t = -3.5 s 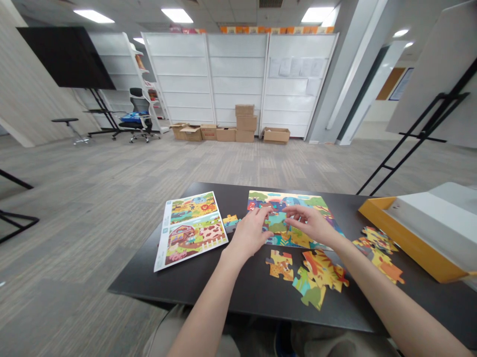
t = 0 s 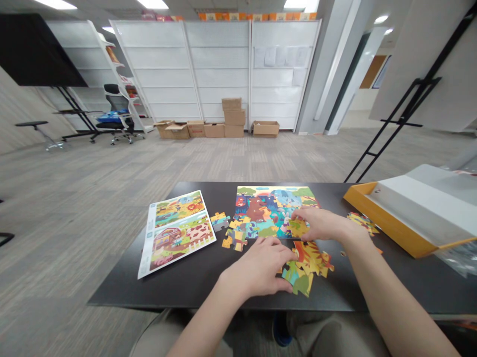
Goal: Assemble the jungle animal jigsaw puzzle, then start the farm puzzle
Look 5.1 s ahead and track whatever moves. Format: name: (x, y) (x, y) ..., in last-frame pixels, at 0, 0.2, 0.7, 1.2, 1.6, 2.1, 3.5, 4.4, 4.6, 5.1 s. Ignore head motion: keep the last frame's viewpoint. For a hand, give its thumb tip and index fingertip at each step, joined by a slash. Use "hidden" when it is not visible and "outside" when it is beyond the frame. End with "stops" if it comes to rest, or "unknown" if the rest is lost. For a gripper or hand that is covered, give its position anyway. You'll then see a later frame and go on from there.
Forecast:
green and teal puzzle piece: (299, 279) (299, 281) (274, 249) (274, 225) (278, 228) (276, 230) (282, 230) stops
left hand: (293, 295)/(299, 264) (292, 291)/(298, 270) (266, 257)/(272, 240) (265, 226)/(268, 216) (271, 239)/(271, 224) (271, 239)/(275, 231) (279, 238)/(273, 231) (279, 238)/(275, 229) stops
right hand: (304, 238)/(291, 222) (304, 239)/(291, 220) (277, 235)/(274, 235) (283, 228)/(278, 219) (282, 225)/(282, 219) (280, 228)/(284, 223) (307, 238)/(294, 217) (297, 238)/(289, 229) stops

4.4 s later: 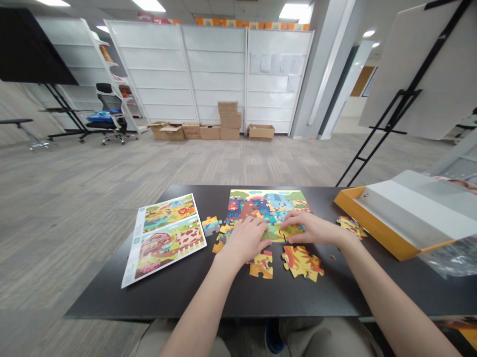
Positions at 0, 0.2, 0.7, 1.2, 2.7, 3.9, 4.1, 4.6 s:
green and teal puzzle piece: (274, 233) (273, 233) (270, 234) (268, 235) (276, 242) stops
yellow and lime puzzle piece: (291, 231) (291, 232) (289, 234) (287, 233) (295, 240) stops
orange corner puzzle piece: hidden hidden hidden hidden (359, 252) (317, 232) stops
right hand: (289, 243)/(281, 233) (287, 243)/(280, 234) (286, 242)/(280, 235) (287, 241)/(280, 236) (352, 258)/(346, 244) (323, 242)/(308, 230) (323, 241)/(306, 230) (326, 228)/(321, 226)

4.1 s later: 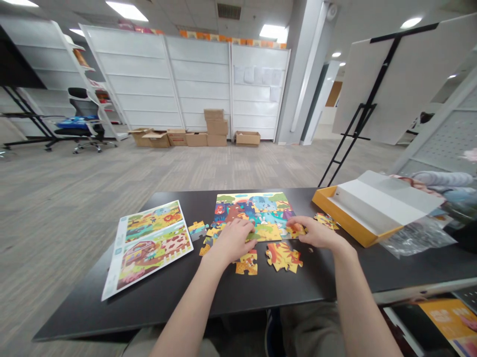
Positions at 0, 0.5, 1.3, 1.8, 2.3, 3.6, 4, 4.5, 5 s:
yellow patterned puzzle piece: hidden hidden hidden hidden hidden (325, 220) (324, 220) (323, 216) (313, 248)
left hand: (255, 241)/(253, 236) (254, 241)/(254, 236) (253, 241)/(252, 236) (246, 241)/(246, 236) (243, 242)/(243, 236) (214, 228)/(213, 222) (221, 228)/(220, 222) stops
right hand: (302, 236)/(288, 228) (304, 224)/(300, 223) (295, 236)/(289, 228) (295, 236)/(290, 227) (307, 224)/(303, 218) unknown

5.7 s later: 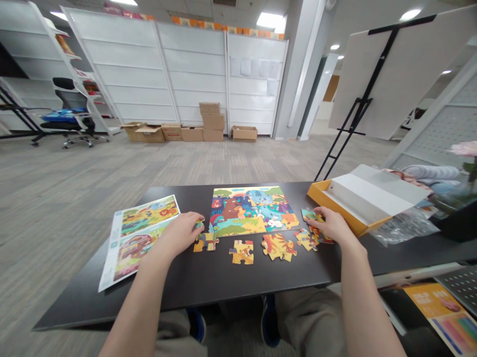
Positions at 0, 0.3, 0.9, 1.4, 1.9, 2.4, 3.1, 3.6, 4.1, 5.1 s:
yellow and gray puzzle piece: (206, 241) (206, 241) (208, 257) stops
teal patterned puzzle piece: (310, 216) (310, 216) (310, 216) (293, 208) (236, 222) (210, 228) stops
left hand: (202, 226)/(204, 221) (207, 231)/(208, 223) (204, 261)/(211, 240) (231, 232)/(231, 223) (237, 232)/(237, 218) (204, 234)/(209, 223) (211, 236)/(213, 233) (217, 236)/(217, 234) (217, 235)/(216, 235) (216, 235)/(213, 222)
right hand: (308, 219)/(312, 212) (306, 219)/(307, 209) (306, 220)/(307, 210) (291, 215)/(295, 200) (239, 229)/(236, 216) (244, 227)/(241, 222) (248, 230)/(245, 228) (248, 231)/(245, 228) (248, 231)/(245, 228) (269, 214)/(268, 217)

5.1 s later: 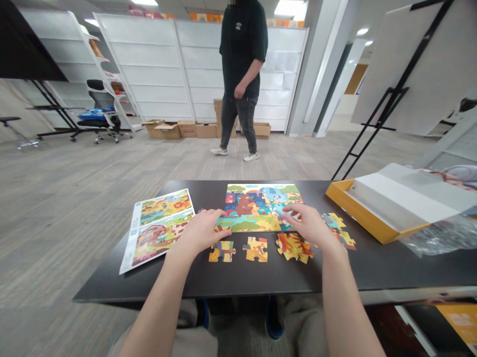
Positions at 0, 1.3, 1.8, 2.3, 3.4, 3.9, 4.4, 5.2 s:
left hand: (229, 230)/(226, 217) (229, 231)/(230, 215) (229, 231)/(231, 217) (222, 240)/(221, 236) (213, 217)/(208, 204) (185, 209)/(180, 203) (205, 220)/(204, 209) (210, 218)/(208, 201)
right hand: (284, 212)/(283, 215) (284, 228)/(281, 220) (285, 229)/(282, 222) (287, 216)/(287, 216) (287, 215)/(286, 217) (304, 200)/(330, 185) (319, 195)/(333, 185) (306, 198)/(311, 191)

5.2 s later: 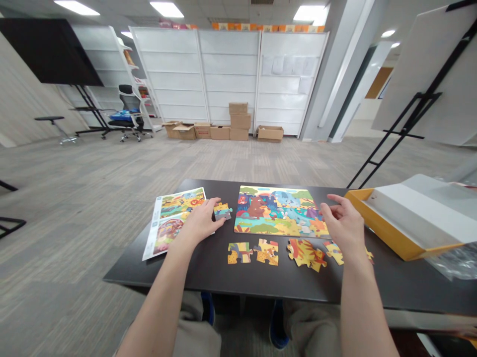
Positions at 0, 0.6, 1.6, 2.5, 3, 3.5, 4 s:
blue and yellow puzzle piece: (222, 211) (237, 209) (246, 206) stops
left hand: (223, 217)/(221, 201) (234, 215)/(235, 197) (243, 215)/(242, 195) (241, 226)/(239, 218) (242, 227)/(241, 216) stops
right hand: (320, 205)/(326, 197) (317, 205)/(321, 198) (262, 201)/(260, 202) (249, 207)/(251, 205) (248, 208)/(249, 207) stops

